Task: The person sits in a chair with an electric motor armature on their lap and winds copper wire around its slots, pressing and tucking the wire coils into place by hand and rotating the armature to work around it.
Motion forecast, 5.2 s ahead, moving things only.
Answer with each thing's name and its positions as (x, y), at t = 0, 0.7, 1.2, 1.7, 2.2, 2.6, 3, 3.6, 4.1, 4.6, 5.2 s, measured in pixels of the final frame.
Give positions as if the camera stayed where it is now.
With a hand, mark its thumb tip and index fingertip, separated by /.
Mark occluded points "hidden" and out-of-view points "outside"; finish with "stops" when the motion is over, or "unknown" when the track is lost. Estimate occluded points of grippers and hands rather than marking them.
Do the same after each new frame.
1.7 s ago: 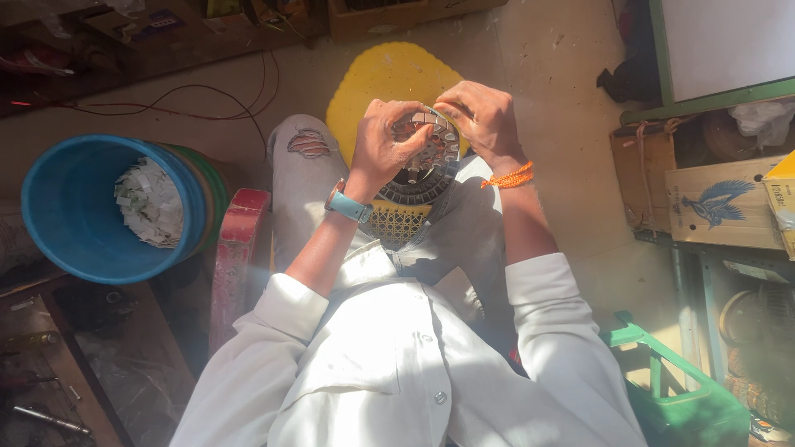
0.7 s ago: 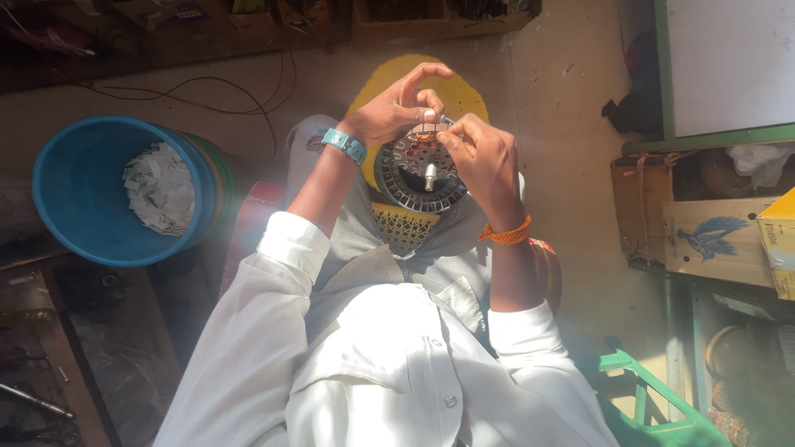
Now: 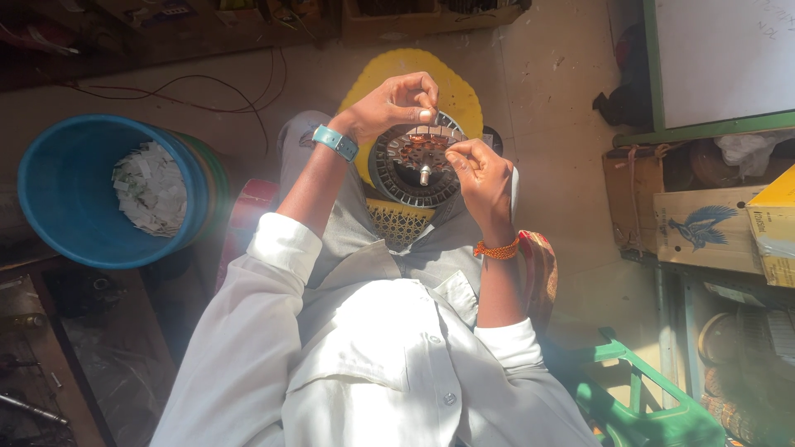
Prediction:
left hand: (431, 119)/(430, 106) (449, 138)/(446, 117) (452, 131)/(444, 113) (422, 100)/(434, 87) (430, 111)/(435, 55) (424, 122)/(438, 58) (422, 129)/(432, 103) (425, 129)/(430, 113) (429, 147)/(436, 115) (428, 147)/(437, 120) (439, 143)/(435, 121)
right hand: (451, 155)/(452, 154) (467, 141)/(471, 140) (457, 108)/(461, 112) (442, 110)/(467, 105) (438, 103)/(456, 102) (427, 130)/(436, 128) (420, 150)/(425, 155) (423, 154)/(426, 158) (446, 160)/(446, 156) (454, 163)/(448, 159) (455, 121)/(463, 118)

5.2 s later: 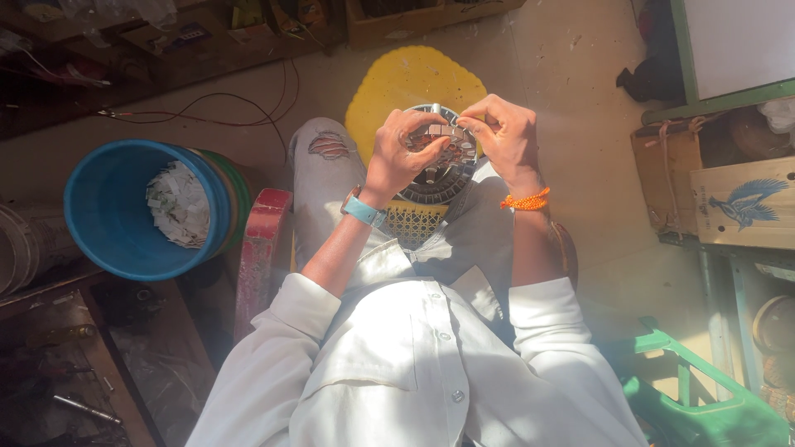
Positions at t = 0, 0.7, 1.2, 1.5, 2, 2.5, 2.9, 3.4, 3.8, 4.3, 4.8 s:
left hand: (446, 143)/(440, 122) (429, 109)/(436, 107) (427, 105)/(430, 56) (431, 111)/(429, 48) (429, 103)/(438, 84) (450, 129)/(442, 108) (427, 98)/(429, 74) (426, 108)/(426, 58) (433, 127)/(444, 89) (428, 131)/(443, 84) (438, 138)/(444, 105)
right hand: (461, 120)/(468, 116) (443, 114)/(458, 105) (442, 105)/(450, 97) (434, 138)/(442, 137) (471, 136)/(469, 134) (477, 109)/(480, 108) (447, 107)/(461, 101) (438, 109)/(447, 102) (430, 135)/(439, 138) (427, 156)/(436, 159) (460, 153)/(464, 157)

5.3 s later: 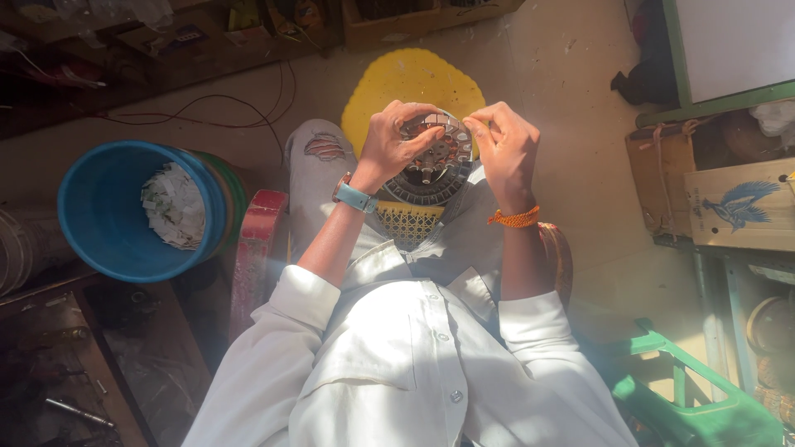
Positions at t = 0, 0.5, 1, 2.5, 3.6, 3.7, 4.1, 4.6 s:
left hand: (440, 133)/(434, 110) (442, 142)/(436, 113) (441, 132)/(434, 109) (425, 123)/(431, 71) (441, 127)/(436, 107) (442, 127)/(438, 108) (423, 93)/(430, 71) (426, 109)/(437, 68)
right hand: (470, 119)/(478, 121) (461, 157)/(467, 156) (472, 111)/(477, 111) (428, 141)/(433, 141) (463, 107)/(471, 108) (462, 105)/(469, 105) (430, 105)/(451, 90) (431, 128)/(443, 125)

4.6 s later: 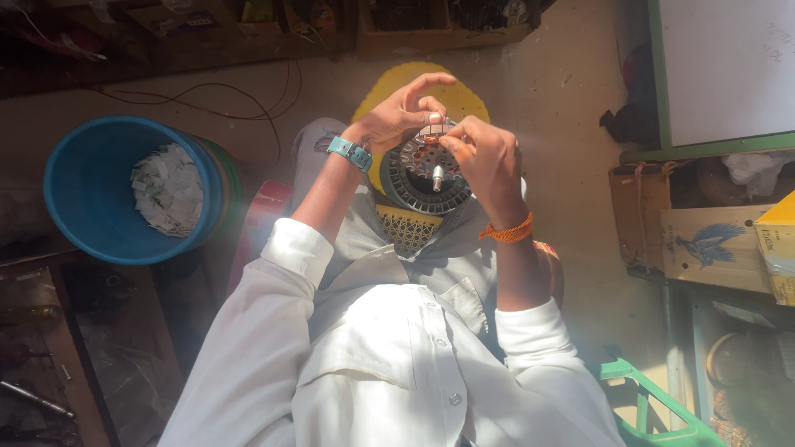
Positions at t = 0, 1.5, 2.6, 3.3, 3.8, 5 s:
left hand: (438, 120)/(452, 82) (458, 137)/(450, 119) (458, 140)/(452, 121) (439, 114)/(432, 68) (436, 130)/(440, 71) (448, 121)/(452, 114)
right hand: (443, 138)/(455, 137) (464, 118)/(472, 116) (461, 127)/(465, 124) (433, 106)/(447, 94) (451, 125)/(457, 122) (475, 159)/(478, 165)

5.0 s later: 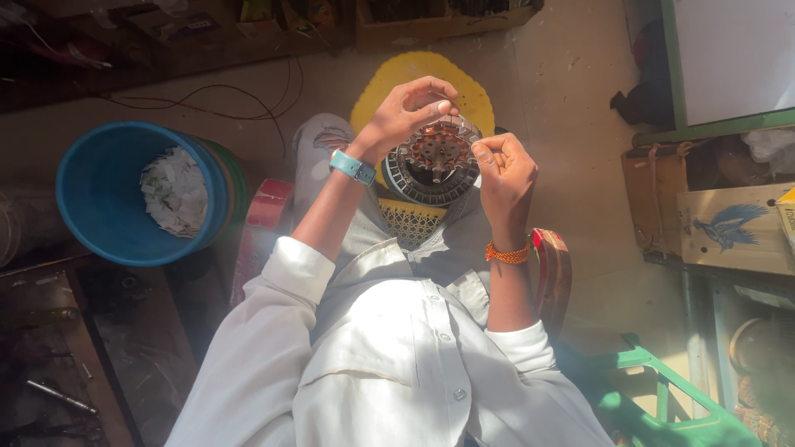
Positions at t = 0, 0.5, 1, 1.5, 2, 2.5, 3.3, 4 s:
left hand: (448, 108)/(452, 101) (461, 136)/(452, 113) (454, 133)/(446, 115) (442, 98)/(445, 68) (440, 110)/(442, 45) (443, 118)/(454, 99) (456, 124)/(460, 103) (460, 130)/(453, 111)
right hand: (478, 146)/(481, 153) (492, 136)/(496, 138) (470, 106)/(484, 105) (443, 111)/(465, 96) (452, 108)/(460, 106) (453, 150)/(457, 155) (488, 155)/(492, 161) (484, 108)/(492, 110)

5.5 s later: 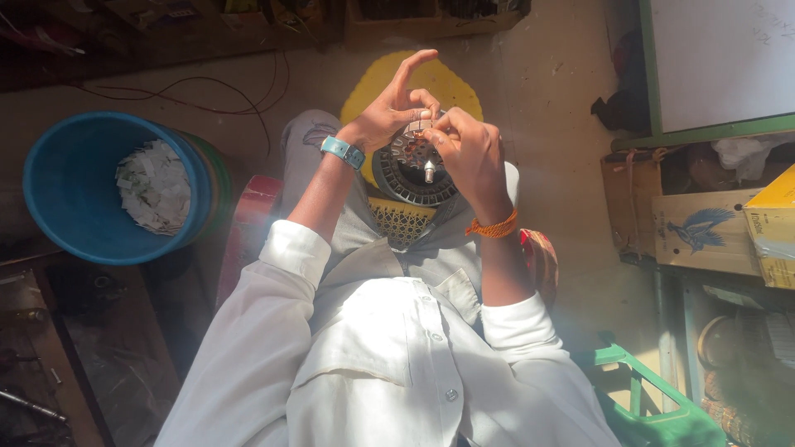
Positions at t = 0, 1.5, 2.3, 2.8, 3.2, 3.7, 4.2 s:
left hand: (432, 117)/(433, 53) (446, 131)/(446, 115) (433, 106)/(433, 58) (433, 123)/(445, 97) (440, 132)/(449, 96) (447, 131)/(441, 110) (432, 107)/(437, 78)
right hand: (429, 131)/(440, 132) (479, 116)/(483, 115) (441, 96)/(455, 89) (433, 152)/(438, 154) (466, 140)/(472, 146) (467, 110)/(472, 114) (430, 106)/(452, 95)

